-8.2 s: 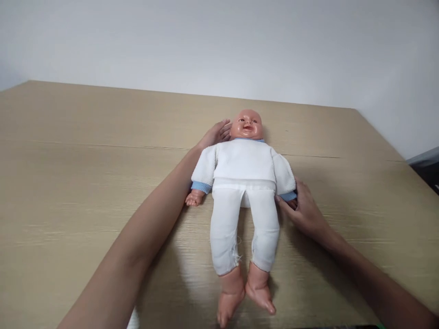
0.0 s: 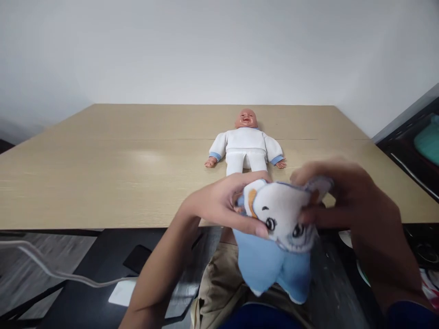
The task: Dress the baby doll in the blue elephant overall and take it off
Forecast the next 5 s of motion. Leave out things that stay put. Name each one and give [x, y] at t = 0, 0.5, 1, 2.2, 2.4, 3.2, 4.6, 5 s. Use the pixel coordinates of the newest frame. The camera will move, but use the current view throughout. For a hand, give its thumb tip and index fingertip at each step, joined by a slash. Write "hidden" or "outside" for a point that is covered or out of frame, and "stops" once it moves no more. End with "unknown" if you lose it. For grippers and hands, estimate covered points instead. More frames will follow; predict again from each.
blue elephant overall: [276, 238] [266, 165] [248, 152] [255, 156] [254, 149] [253, 142] [245, 171] [241, 183]
left hand: [265, 248]/[273, 203] [264, 157]/[258, 145] [260, 139]/[263, 136] unknown
right hand: [293, 224]/[296, 204] [290, 180]/[281, 163] [266, 177]/[262, 173] [267, 172]/[263, 167] [270, 149]/[255, 152] [260, 155]/[249, 146] [244, 167]/[244, 160] [240, 181]/[245, 179]

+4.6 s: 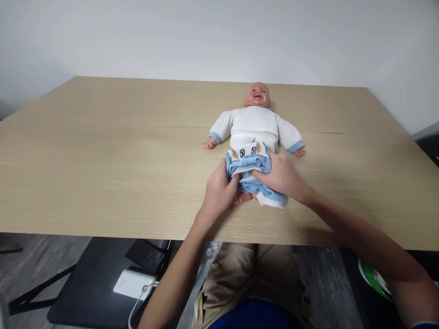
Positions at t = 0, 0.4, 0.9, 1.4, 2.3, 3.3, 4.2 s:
blue elephant overall: [254, 174] [250, 193] [247, 195] [248, 176] [262, 183] [263, 184] [268, 187]
left hand: [237, 172]/[238, 165] [237, 193]/[238, 180] [236, 199]/[234, 188] [231, 173]/[233, 172] [264, 173]/[256, 160] [262, 177]/[263, 171] [250, 195]/[259, 187]
right hand: [253, 170]/[254, 159] [249, 193]/[256, 189] [247, 196]/[247, 181] [251, 185]/[256, 179] [273, 171]/[265, 162] [277, 184]/[273, 179] [287, 176]/[280, 179]

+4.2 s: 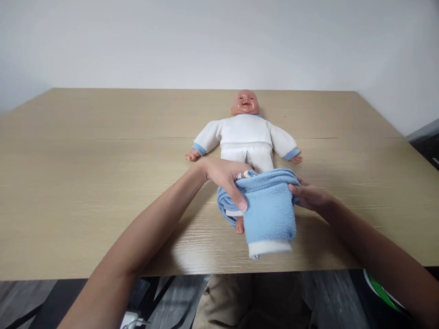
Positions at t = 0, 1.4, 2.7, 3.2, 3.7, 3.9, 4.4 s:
blue elephant overall: [262, 206] [258, 192] [258, 219] [259, 219] [259, 219] [258, 218] [258, 201]
left hand: [240, 220]/[252, 207] [261, 198]/[258, 195] [255, 219]/[263, 201] [259, 215]/[264, 193] [253, 218]/[261, 193] [254, 218]/[262, 193] [249, 205]/[241, 199]
right hand: [284, 192]/[276, 193] [266, 190]/[262, 180] [277, 231]/[278, 222] [276, 226]/[275, 215] [274, 224]/[271, 214] [269, 223]/[267, 212] [275, 208]/[273, 196]

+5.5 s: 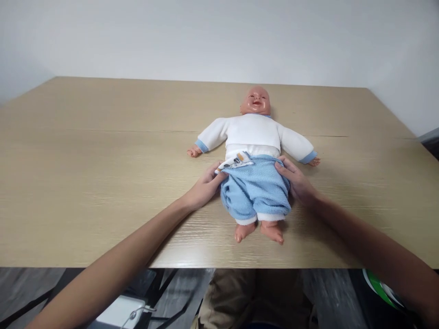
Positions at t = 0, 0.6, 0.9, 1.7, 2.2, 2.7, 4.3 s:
baby doll in white clothes: [253, 149] [253, 149] [253, 149] [250, 151] [250, 152] [251, 155] [252, 160]
blue elephant overall: [255, 186] [251, 183] [250, 177] [249, 176] [252, 183] [256, 181] [252, 182]
left hand: [231, 170]/[234, 169] [231, 165]/[229, 163] [234, 154]/[228, 153] [239, 150]/[235, 149] [229, 156]/[227, 157] [233, 149]/[231, 151] [222, 178]/[226, 166]
right hand: [274, 164]/[274, 167] [278, 162]/[281, 163] [274, 153]/[278, 154] [269, 144]/[272, 149] [272, 154]/[275, 157] [271, 144]/[278, 153] [281, 170]/[277, 163]

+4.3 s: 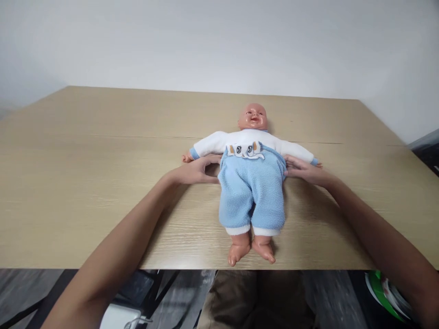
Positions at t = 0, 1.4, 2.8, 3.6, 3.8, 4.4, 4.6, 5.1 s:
left hand: [224, 182]/[228, 170] [228, 159]/[233, 153] [228, 155]/[233, 156] [229, 158]/[225, 164] [229, 153]/[232, 156] [232, 148]/[230, 153] [230, 148]/[226, 156] [220, 144]/[219, 143]
right hand: [280, 174]/[276, 168] [279, 161]/[273, 168] [278, 154]/[274, 159] [276, 175]/[278, 171] [279, 161]/[274, 160] [281, 159]/[284, 159] [282, 159]/[285, 162] [268, 125]/[274, 139]

